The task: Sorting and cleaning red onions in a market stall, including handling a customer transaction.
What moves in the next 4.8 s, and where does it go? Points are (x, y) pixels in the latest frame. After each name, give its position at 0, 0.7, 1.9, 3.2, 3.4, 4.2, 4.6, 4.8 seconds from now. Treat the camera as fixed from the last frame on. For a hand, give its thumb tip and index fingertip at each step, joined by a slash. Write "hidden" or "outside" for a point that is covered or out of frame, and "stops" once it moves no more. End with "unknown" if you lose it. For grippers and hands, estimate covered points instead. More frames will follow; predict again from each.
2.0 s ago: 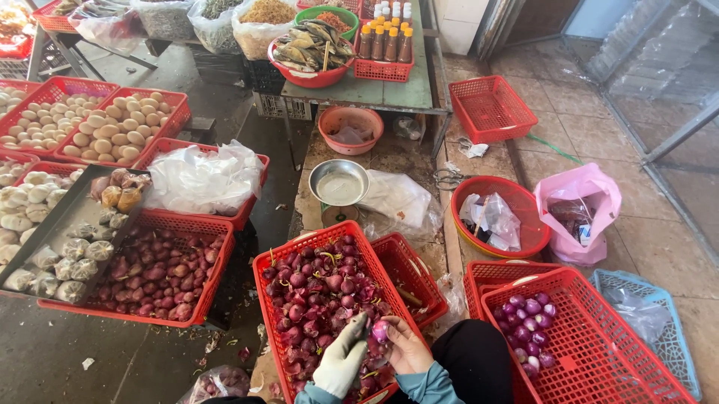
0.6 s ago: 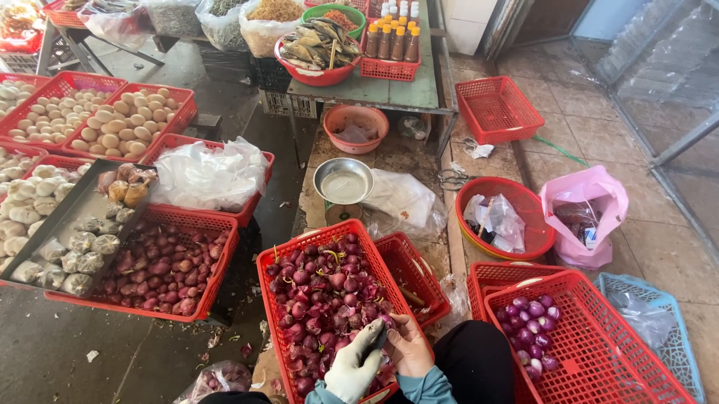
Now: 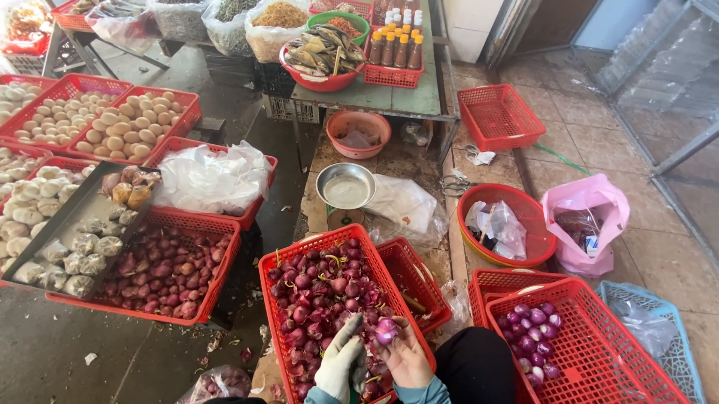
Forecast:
green-handled knife: (357, 365) (369, 348) (340, 366) (349, 378) (353, 372) (354, 371) (344, 368) (346, 368)
small sprouted red onion: hidden hidden (367, 321) (362, 334) (366, 329) stops
left hand: (355, 340)/(359, 317) (373, 355)/(371, 324) (338, 339)/(332, 312) (353, 343)/(351, 337) (356, 351)/(355, 320) (358, 356)/(354, 318) (342, 336)/(341, 313) (350, 345)/(347, 316)
right hand: (396, 339)/(394, 318) (392, 345)/(390, 322) (370, 327)/(364, 312) (373, 339)/(362, 327) (379, 331)/(369, 318) stops

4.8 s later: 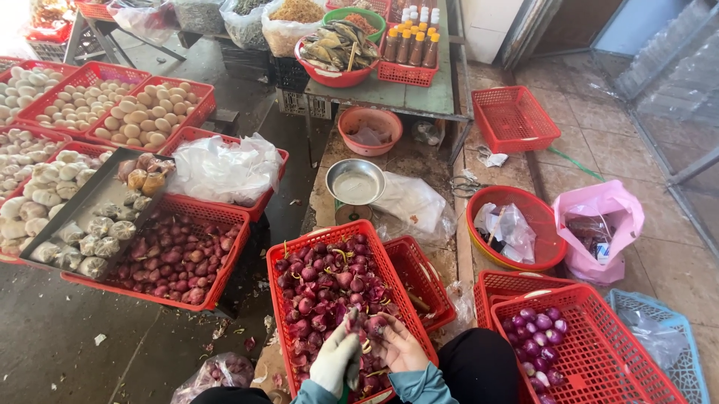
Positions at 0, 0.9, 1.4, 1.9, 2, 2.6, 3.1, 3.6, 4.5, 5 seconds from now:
green-handled knife: (352, 361) (349, 362) (360, 347) (364, 350) (366, 349) (364, 358) (366, 346) (362, 364) (369, 347) (369, 348)
left hand: (357, 338)/(353, 310) (351, 333)/(349, 310) (363, 347)/(365, 321) (369, 356)/(369, 315) (371, 357)/(371, 317) (358, 337)/(366, 317) (368, 351)/(367, 321) (365, 350)/(366, 317) (369, 352)/(371, 322) (371, 354)/(374, 325)
right hand: (387, 328)/(380, 314) (393, 328)/(381, 317) (376, 341)/(375, 319) (387, 326)/(378, 318) (390, 328)/(381, 321) (377, 341)/(376, 321) (385, 332)/(381, 328) stops

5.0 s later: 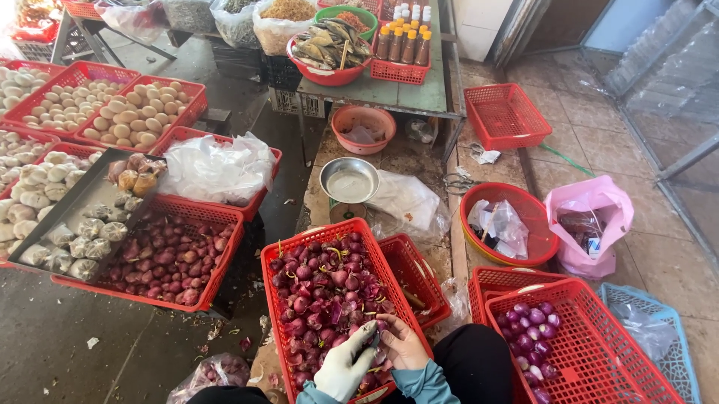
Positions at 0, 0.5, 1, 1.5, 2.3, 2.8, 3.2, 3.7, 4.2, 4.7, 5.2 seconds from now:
green-handled knife: (367, 348) (359, 346) (368, 348) (364, 350) (366, 350) (361, 360) (352, 357) (357, 353) (349, 353) (363, 359) (367, 362)
left hand: (370, 354)/(372, 325) (362, 344)/(360, 315) (368, 356)/(370, 323) (371, 358)/(371, 322) (369, 359)/(372, 324) (364, 351)/(364, 317) (356, 339)/(353, 315) (361, 342)/(359, 317) (355, 337)/(351, 313) (366, 353)/(367, 324) (368, 358)/(368, 319)

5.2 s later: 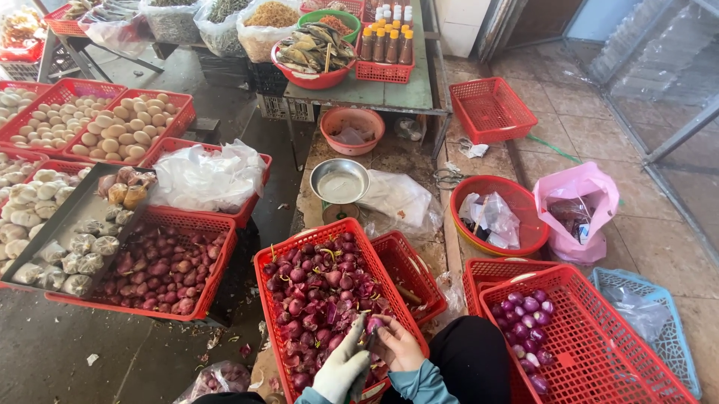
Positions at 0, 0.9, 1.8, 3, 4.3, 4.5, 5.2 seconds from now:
green-handled knife: (362, 359) (358, 342) (346, 358) (360, 358) (328, 352) (324, 349) (357, 340)
left hand: (363, 356)/(361, 317) (361, 349)/(359, 318) (348, 341)/(347, 312) (360, 345)/(365, 322) (323, 327)/(331, 315) (317, 326)/(324, 314) (361, 353)/(360, 319)
right hand: (381, 329)/(375, 316) (379, 333)/(372, 320) (382, 332)/(372, 316) (380, 336)/(378, 314) (370, 305)/(364, 299) (372, 301)/(368, 295) (372, 332)/(369, 312)

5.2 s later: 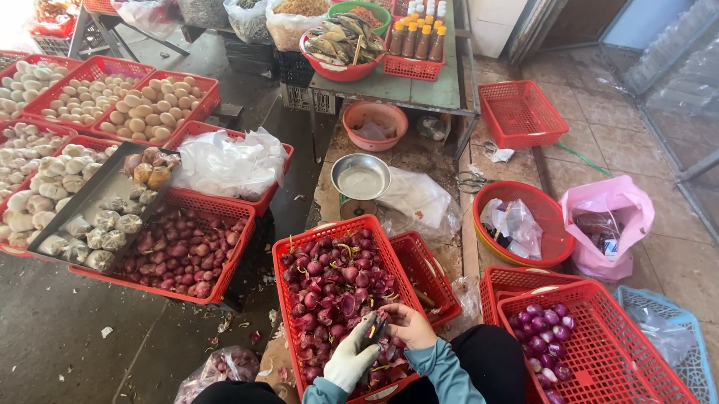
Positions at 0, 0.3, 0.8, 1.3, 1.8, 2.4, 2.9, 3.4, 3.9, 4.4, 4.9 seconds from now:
green-handled knife: (370, 337) (368, 337) (370, 337) (369, 332) (366, 326) (354, 356) (354, 344) (370, 333) (352, 348) (367, 331) (368, 351)
small red onion: (384, 318) (383, 321) (380, 322) (383, 323) (372, 313) (383, 314) (377, 321) (384, 316) (375, 330) (383, 321) (380, 321)
left hand: (374, 350)/(374, 316) (372, 347)/(368, 321) (370, 347)/(369, 315) (369, 340)/(368, 330) (366, 333)/(368, 324) (362, 332)/(347, 298) (355, 323)/(351, 300) (376, 346)/(374, 313) (350, 321)/(351, 310) (374, 339)/(369, 311) (373, 347)/(375, 313)
right hand: (384, 330)/(382, 309) (380, 334)/(380, 313) (387, 322)/(380, 311) (386, 322)/(382, 316) (378, 316)/(369, 306) (395, 315)/(387, 303) (388, 319)/(380, 309) (386, 322)/(386, 306) (386, 332)/(370, 313) (388, 327)/(380, 304) (388, 326)/(380, 307)

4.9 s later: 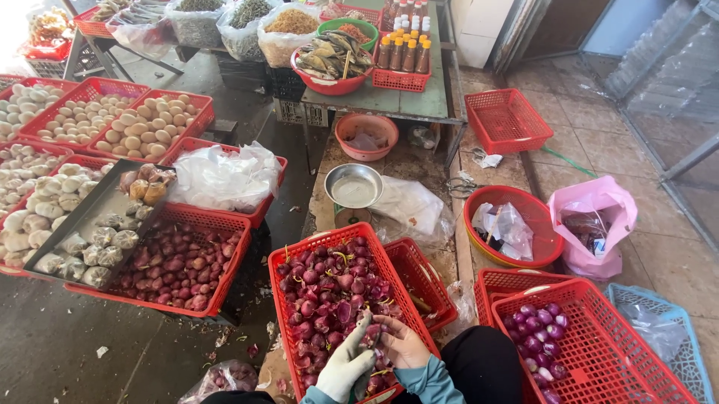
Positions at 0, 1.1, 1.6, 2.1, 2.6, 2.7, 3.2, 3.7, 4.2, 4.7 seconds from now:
green-handled knife: (363, 361) (352, 361) (369, 353) (370, 344) (353, 361) (352, 361) (360, 337) (364, 358) (367, 356) (358, 347)
left hand: (367, 356)/(369, 322) (352, 340)/(350, 314) (371, 357)/(370, 325) (371, 358)/(367, 323) (347, 336)/(349, 317) (341, 332)/(343, 317) (361, 350)/(359, 319) (369, 358)/(367, 321) (371, 362)/(373, 325) (359, 345)/(356, 318)

